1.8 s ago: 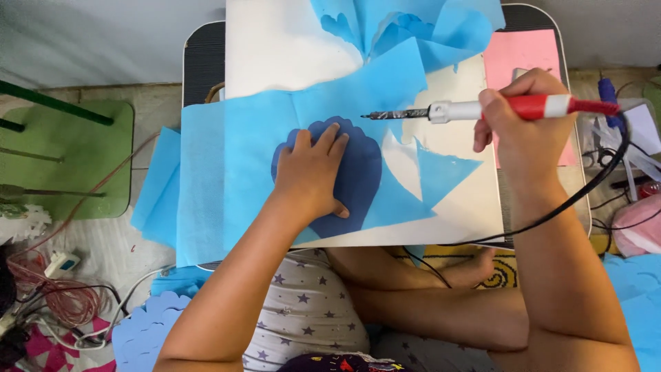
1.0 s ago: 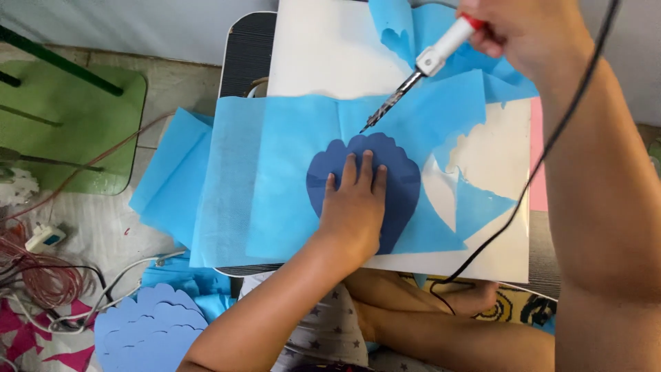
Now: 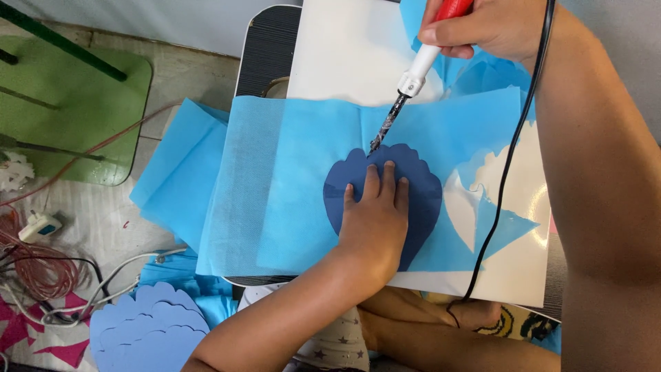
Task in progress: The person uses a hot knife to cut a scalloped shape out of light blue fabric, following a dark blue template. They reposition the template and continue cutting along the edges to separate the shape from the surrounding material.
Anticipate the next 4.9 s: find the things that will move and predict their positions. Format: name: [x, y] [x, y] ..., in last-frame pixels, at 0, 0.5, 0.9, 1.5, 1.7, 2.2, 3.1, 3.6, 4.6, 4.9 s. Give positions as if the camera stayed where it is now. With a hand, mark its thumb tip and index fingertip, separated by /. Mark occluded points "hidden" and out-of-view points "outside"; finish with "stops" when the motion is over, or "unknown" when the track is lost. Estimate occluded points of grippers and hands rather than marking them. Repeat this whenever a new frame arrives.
red and white corded hot knife: [419, 68] [415, 59] [420, 55] [425, 52] [426, 53] [449, 63] [475, 80] [490, 103] [496, 108] [489, 91]
left hand: [383, 251]/[401, 180] [385, 258]/[400, 181] [384, 256]/[401, 182] [383, 239]/[394, 177] [382, 244]/[393, 178] [377, 249]/[394, 176] [375, 243]/[394, 169] stops
right hand: [421, 35]/[422, 44] [424, 39]/[413, 39] [430, 33]/[418, 36] [435, 23]/[426, 31] [437, 24]/[429, 34] [460, 32]/[463, 48] [492, 53]/[495, 65] [510, 80]/[516, 102] [517, 84]/[523, 106] [507, 66]/[514, 83]

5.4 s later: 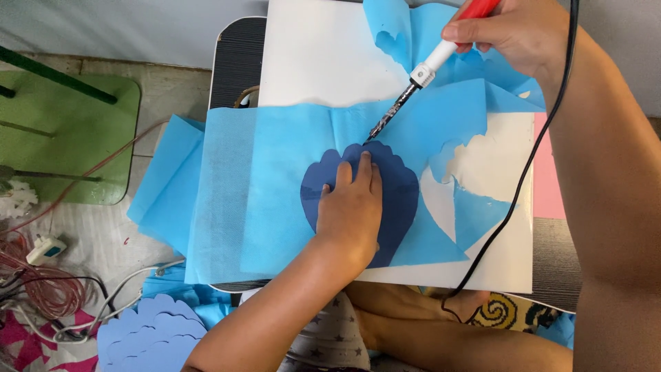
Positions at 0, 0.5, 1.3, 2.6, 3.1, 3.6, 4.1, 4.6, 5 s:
red and white corded hot knife: [435, 60] [441, 58] [456, 64] [366, 67] [355, 62] [357, 53] [364, 50] [377, 51] [397, 63]
left hand: [372, 249]/[372, 166] [371, 250]/[373, 165] [370, 252]/[373, 166] [378, 229]/[370, 179] [376, 220]/[369, 177] [376, 219]/[369, 176] [380, 230]/[370, 176] [387, 252]/[369, 176] [388, 250]/[353, 169]
right hand: [448, 32]/[450, 39] [454, 30]/[451, 38] [468, 38]/[472, 45] [363, 33]/[366, 44] [348, 34]/[351, 41] [350, 20]/[352, 32] [358, 18]/[362, 29] [376, 16]/[381, 29] [403, 33]/[404, 38]

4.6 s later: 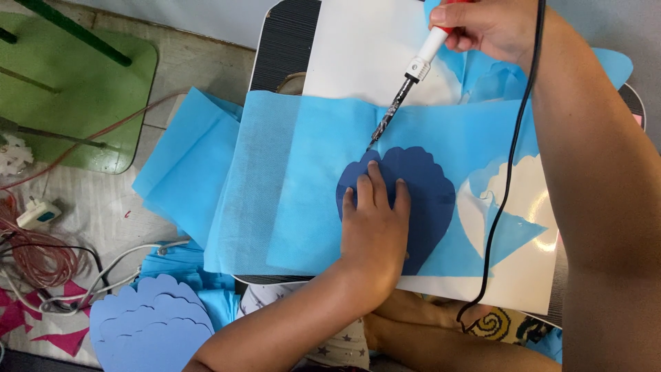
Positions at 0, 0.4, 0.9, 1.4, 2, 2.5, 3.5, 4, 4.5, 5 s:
red and white corded hot knife: [427, 54] [448, 69] [466, 83] [482, 103] [492, 125] [499, 153] [484, 108] [476, 77] [474, 79] [473, 88]
left hand: [404, 259]/[399, 181] [405, 257]/[383, 171] [405, 257]/[383, 171] [403, 255]/[383, 170] stops
right hand: [434, 17]/[434, 31] [461, 39]/[461, 45] [483, 55]/[481, 67] [502, 76]/[502, 97] [516, 103]/[512, 122] [528, 136]/[526, 155] [498, 81]/[512, 103] [489, 42]/[498, 61] [495, 39]/[503, 59] [492, 55]/[504, 69]

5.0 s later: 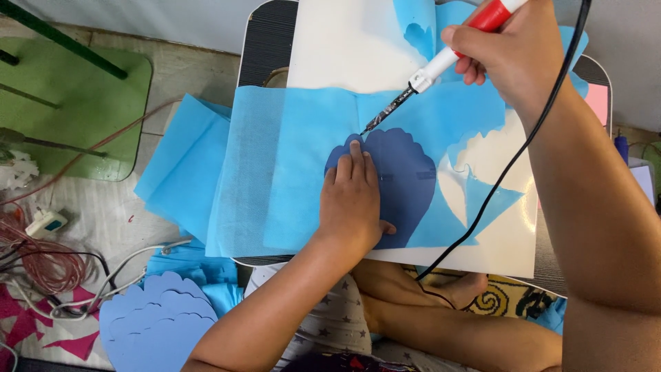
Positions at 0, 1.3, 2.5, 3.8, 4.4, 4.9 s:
red and white corded hot knife: [436, 67] [574, 262] [414, 283] [416, 291] [424, 297] [431, 300]
left hand: [393, 230]/[367, 152] [350, 176]/[362, 180] [366, 192]/[392, 179] [369, 189]/[393, 178] [368, 188]/[393, 176] [379, 191]/[389, 169]
right hand: [448, 35]/[461, 47] [622, 277]/[605, 296] [409, 299]/[428, 295] [412, 307]/[429, 307] [419, 313]/[439, 315] [426, 316]/[446, 316]

